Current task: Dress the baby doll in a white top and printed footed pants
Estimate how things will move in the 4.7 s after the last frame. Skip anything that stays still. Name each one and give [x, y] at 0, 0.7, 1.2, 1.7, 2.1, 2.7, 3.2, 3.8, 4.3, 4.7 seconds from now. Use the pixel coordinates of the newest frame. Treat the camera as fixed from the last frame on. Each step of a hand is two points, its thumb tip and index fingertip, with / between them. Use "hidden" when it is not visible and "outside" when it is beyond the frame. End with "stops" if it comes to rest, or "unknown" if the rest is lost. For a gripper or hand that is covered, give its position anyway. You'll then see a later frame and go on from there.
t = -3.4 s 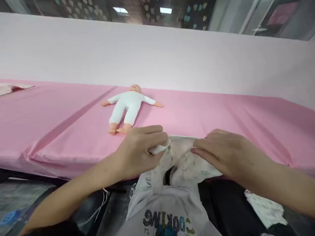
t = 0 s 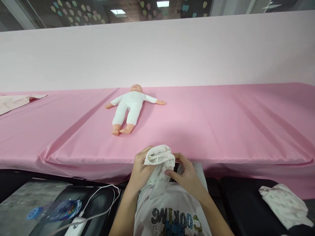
printed footed pants: [159, 164] [157, 165] [153, 165] [156, 169] [157, 173] [158, 171] [154, 168] [142, 179] [144, 166] [150, 170]
left hand: [162, 158]/[166, 152] [148, 157]/[150, 158] [145, 158]/[147, 154] [148, 161]/[152, 156] [155, 171]/[162, 168] [137, 163]/[140, 162] [139, 163]/[139, 161] [137, 156]/[139, 160] [132, 151]/[132, 148] [140, 155]/[145, 150]
right hand: [166, 170]/[169, 162] [176, 167]/[175, 175] [164, 184]/[168, 159] [177, 175]/[170, 170] [166, 182]/[167, 184] [190, 178]/[188, 182] [187, 182]/[183, 186] [158, 197]/[148, 194] [168, 184]/[162, 183] [158, 184]/[155, 191]

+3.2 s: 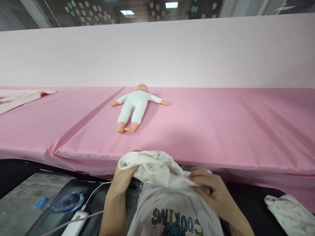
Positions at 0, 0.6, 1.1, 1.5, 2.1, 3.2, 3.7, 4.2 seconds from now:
printed footed pants: [157, 168] [145, 178] [148, 166] [153, 170] [158, 179] hidden [189, 222] [184, 192]
left hand: [142, 161]/[143, 159] [142, 155]/[143, 159] [136, 149]/[136, 147] [144, 154]/[149, 149] [151, 161]/[158, 157] unknown
right hand: [191, 185]/[187, 188] [160, 197]/[150, 194] [171, 185]/[165, 183] [160, 185]/[157, 191] [164, 196]/[163, 200] unknown

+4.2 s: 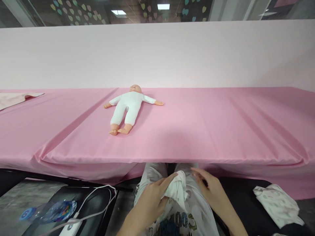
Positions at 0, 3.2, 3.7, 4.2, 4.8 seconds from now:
printed footed pants: [177, 189] [264, 198] [264, 198] [233, 160] [208, 131]
left hand: [162, 200]/[178, 174] [192, 214]/[198, 212] [191, 213]/[196, 210] [193, 212]/[196, 212] [193, 212]/[199, 211]

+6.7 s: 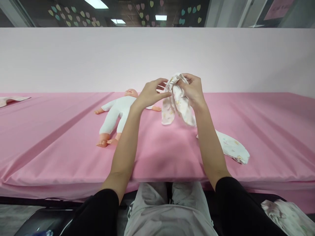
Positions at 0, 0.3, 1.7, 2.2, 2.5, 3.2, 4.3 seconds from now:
white baby top: [177, 100] [165, 113] [160, 113] [159, 106] [160, 108] [163, 118] [170, 121]
left hand: [170, 93]/[170, 84] [172, 84]/[167, 89] [153, 88]/[149, 80] [145, 81]/[145, 83] [144, 82]/[142, 82] [141, 97]/[141, 90] [150, 101]/[155, 103]
right hand: [175, 75]/[176, 78] [177, 75]/[181, 76] [177, 92]/[183, 82] [178, 86]/[182, 87] [190, 87]/[190, 83] [193, 97]/[193, 93] [202, 87]/[200, 85]

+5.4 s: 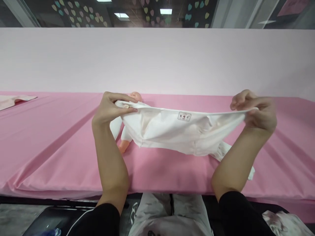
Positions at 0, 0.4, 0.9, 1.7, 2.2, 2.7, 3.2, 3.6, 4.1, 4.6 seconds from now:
baby doll: [120, 125] [120, 125] [120, 125] [120, 125] [120, 125] [121, 103] [110, 86] [126, 76] [165, 105] [170, 110]
white baby top: [179, 131] [169, 139] [169, 130] [170, 128] [164, 120] stops
left hand: [138, 110]/[136, 104] [148, 111]/[143, 116] [147, 110]/[147, 114] [146, 115]/[147, 111] [139, 100]/[138, 93] [122, 111]/[118, 113] [120, 100]/[116, 101] [140, 96]/[139, 96] [170, 119]/[162, 109] [165, 120]/[162, 111]
right hand: [247, 111]/[244, 112] [197, 118]/[198, 119] [191, 114]/[191, 116] [188, 114]/[191, 116] [177, 109]/[176, 109] [133, 109]/[133, 113] [132, 99]/[134, 101] [159, 96]/[160, 98] [176, 113]/[176, 116] [179, 119]/[185, 124]

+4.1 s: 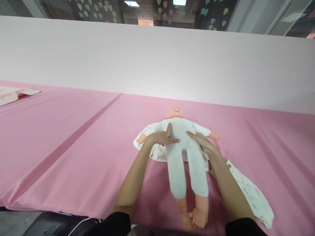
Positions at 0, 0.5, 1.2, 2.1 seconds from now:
white baby top: [159, 151] [159, 151] [156, 146] [156, 147]
left hand: [180, 141]/[170, 124] [173, 139]/[169, 124] [149, 123]/[151, 122] [153, 124]/[155, 124]
right hand: [186, 132]/[185, 134] [188, 138]/[195, 144] [156, 129]/[155, 126] [159, 127]/[160, 124]

